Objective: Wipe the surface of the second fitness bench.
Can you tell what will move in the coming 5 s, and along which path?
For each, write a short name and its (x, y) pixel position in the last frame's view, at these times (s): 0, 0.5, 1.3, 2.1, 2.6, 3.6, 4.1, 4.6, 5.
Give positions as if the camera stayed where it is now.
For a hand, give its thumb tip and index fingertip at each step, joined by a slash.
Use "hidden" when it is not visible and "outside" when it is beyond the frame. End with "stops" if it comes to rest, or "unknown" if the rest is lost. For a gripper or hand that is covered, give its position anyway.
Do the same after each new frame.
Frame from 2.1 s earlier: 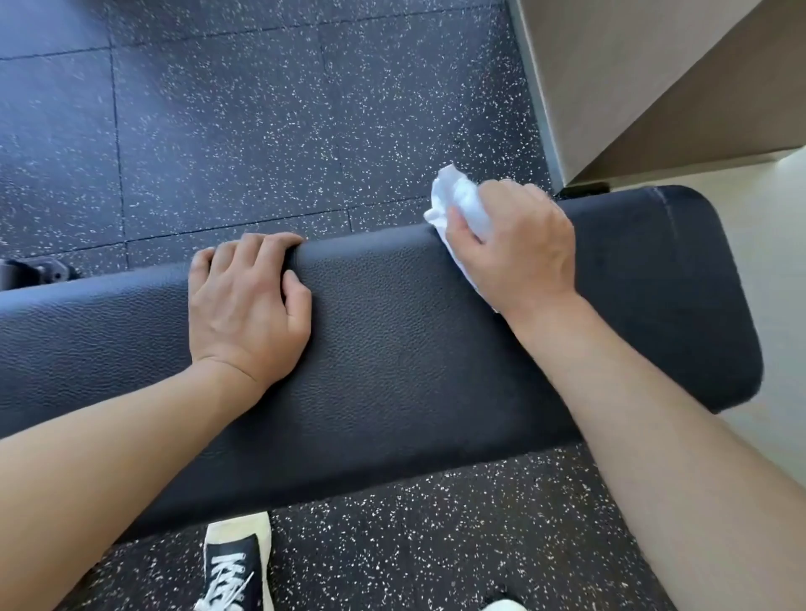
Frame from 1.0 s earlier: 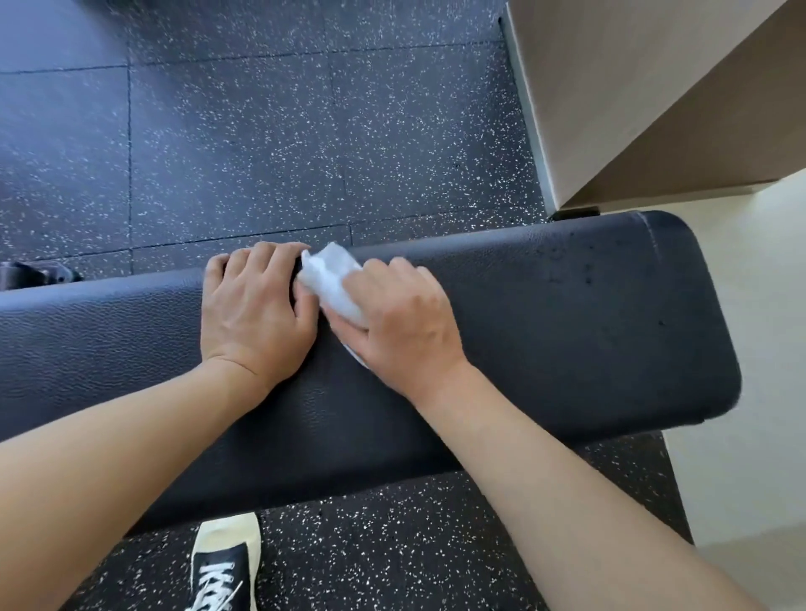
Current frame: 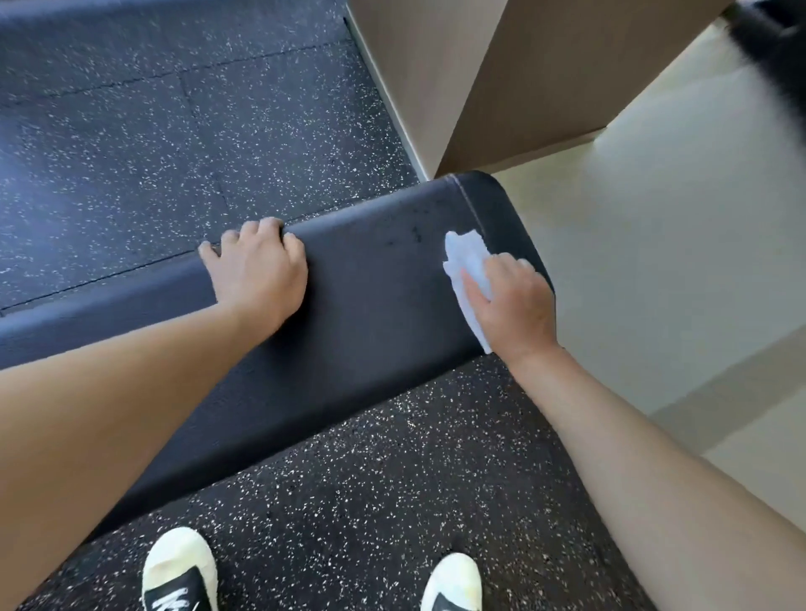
white tissue paper: (469, 271) (368, 311) (353, 202) (318, 207) (436, 171) (197, 326) (327, 269) (362, 333) (551, 273)
left hand: (281, 237)/(276, 238) (279, 233)/(269, 237) (282, 234)/(274, 234) (283, 236)/(278, 241) (282, 237)/(276, 238) (170, 283)/(173, 259) (100, 337)/(95, 289) (325, 330)/(330, 282) (441, 233)/(439, 194)
right hand: (471, 268)/(492, 284) (385, 311)/(401, 321) (359, 222)/(372, 212) (326, 223)/(338, 219) (435, 164)/(449, 181) (199, 337)/(218, 350) (327, 270)/(349, 281) (373, 340)/(388, 351) (557, 270)/(574, 290)

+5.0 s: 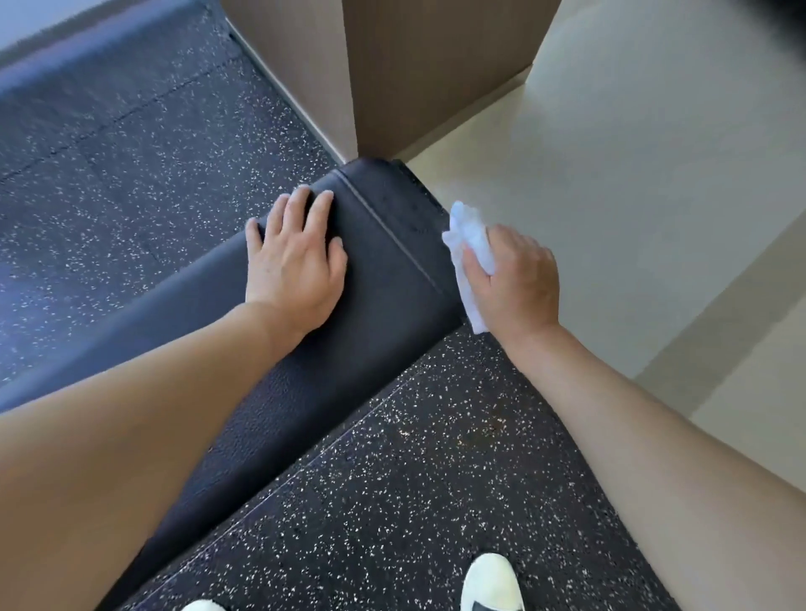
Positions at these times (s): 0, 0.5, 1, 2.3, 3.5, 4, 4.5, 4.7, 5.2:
white tissue paper: (467, 249) (380, 199) (357, 171) (363, 152) (486, 232) (431, 348) (350, 418) (392, 382) (281, 465)
left hand: (334, 240)/(322, 197) (328, 231)/(305, 188) (328, 237)/(305, 193) (331, 247)/(307, 199) (330, 239)/(311, 196) (328, 235)/(310, 198) (327, 230)/(311, 194) (292, 291)/(308, 245) (139, 497)/(187, 435)
right hand: (474, 244)/(496, 261) (383, 214)/(402, 220) (361, 180)/(376, 180) (353, 139)/(365, 163) (489, 222)/(479, 223) (441, 340)/(437, 340) (357, 413)/(358, 409) (402, 380)/(403, 371) (290, 465)/(299, 454)

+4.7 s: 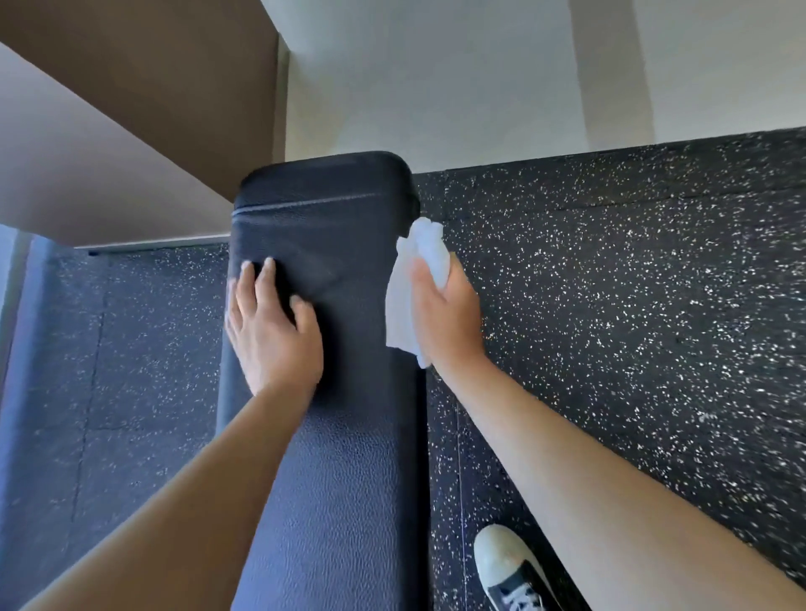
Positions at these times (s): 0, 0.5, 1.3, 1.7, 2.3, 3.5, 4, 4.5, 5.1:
white tissue paper: (416, 275) (413, 398) (417, 508) (425, 574) (424, 560) outside outside (246, 578) outside
left hand: (293, 301)/(269, 266) (355, 514)/(339, 450) outside outside outside outside outside outside outside
right hand: (417, 263)/(415, 263) (416, 388)/(417, 382) (420, 505)/(419, 467) (426, 569)/(429, 537) (423, 561)/(425, 536) outside outside (228, 596)/(269, 545) outside

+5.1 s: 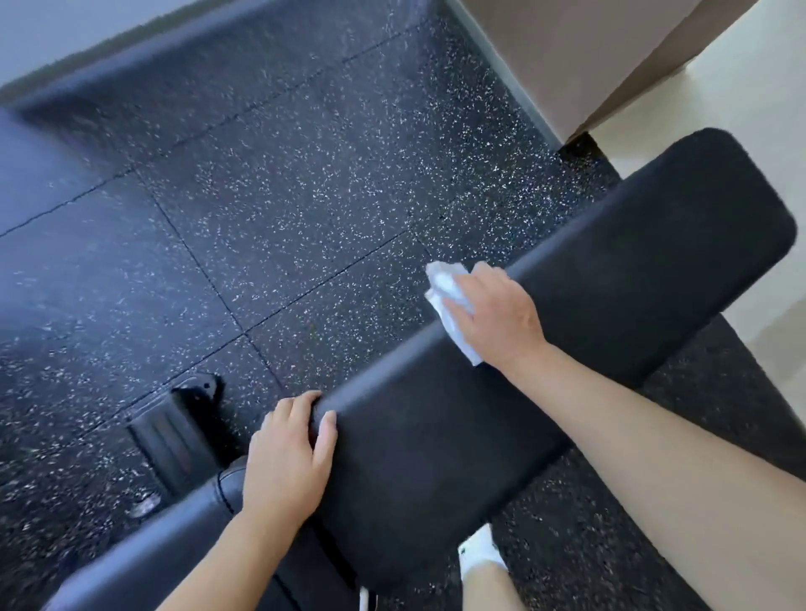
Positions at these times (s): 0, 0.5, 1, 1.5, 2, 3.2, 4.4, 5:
white tissue paper: (450, 296) (284, 419) (377, 347) (489, 264) (469, 281) (553, 228) (657, 151) (648, 156)
left hand: (329, 413)/(318, 396) (317, 460)/(292, 450) (347, 379)/(356, 393) (414, 330)/(419, 344) (441, 336)/(425, 331) (546, 290)/(504, 278) (596, 201)/(591, 229) (593, 204)/(582, 229)
right hand: (446, 295)/(462, 291) (269, 406)/(288, 401) (364, 339)/(392, 344) (478, 264)/(482, 269) (460, 276)/(492, 278) (540, 222)/(568, 225) (648, 148)/(678, 149) (644, 156)/(662, 152)

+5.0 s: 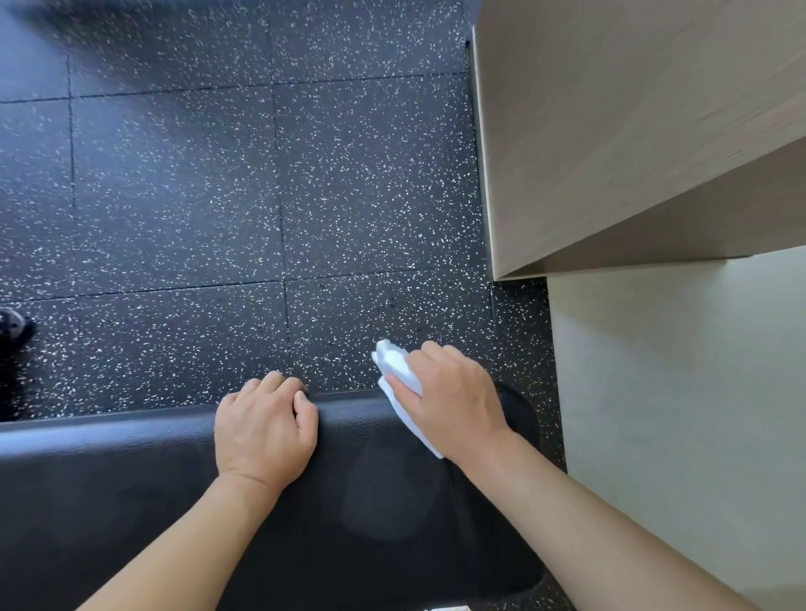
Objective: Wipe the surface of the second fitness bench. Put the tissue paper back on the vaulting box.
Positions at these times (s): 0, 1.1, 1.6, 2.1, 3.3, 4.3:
white tissue paper: (398, 377) (291, 520) outside hidden hidden hidden
left hand: (296, 396)/(296, 410) (195, 557)/(212, 491) outside unknown
right hand: (395, 374)/(419, 381) (297, 544)/(294, 556) outside unknown

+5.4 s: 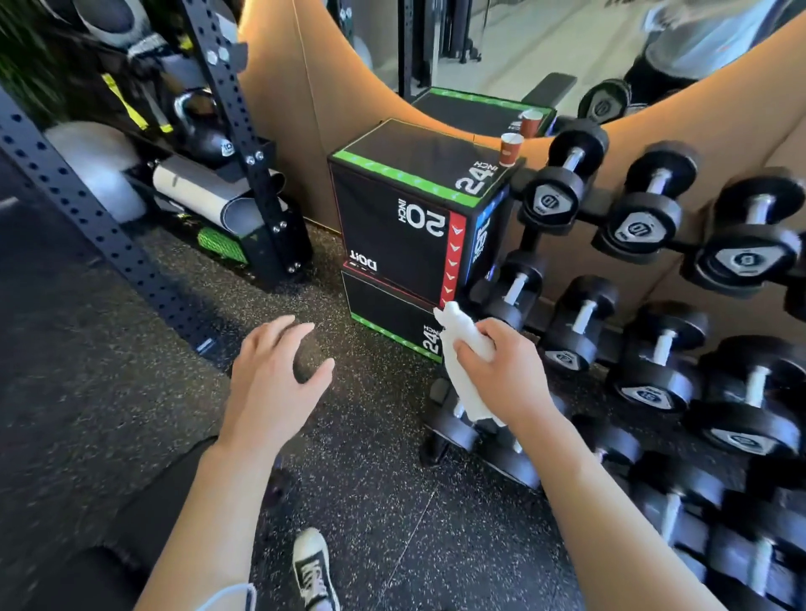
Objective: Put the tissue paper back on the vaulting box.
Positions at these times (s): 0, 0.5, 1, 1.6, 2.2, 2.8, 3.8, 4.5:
white tissue paper: (462, 350) (334, 252) (324, 192) (382, 148) (393, 147) (400, 154) (403, 154) (407, 153)
left hand: (329, 360)/(309, 326) (253, 260)/(246, 235) (266, 205)/(262, 187) (342, 147)/(340, 135) (376, 134)/(381, 125) (391, 148)/(398, 146) (395, 158)/(400, 156) (407, 160)/(406, 165)
right hand: (460, 343)/(478, 353) (331, 243)/(344, 251) (323, 189)/(331, 193) (380, 145)/(387, 149) (393, 151)/(398, 148) (398, 152)/(411, 155) (423, 166)/(421, 161) (430, 159)/(432, 154)

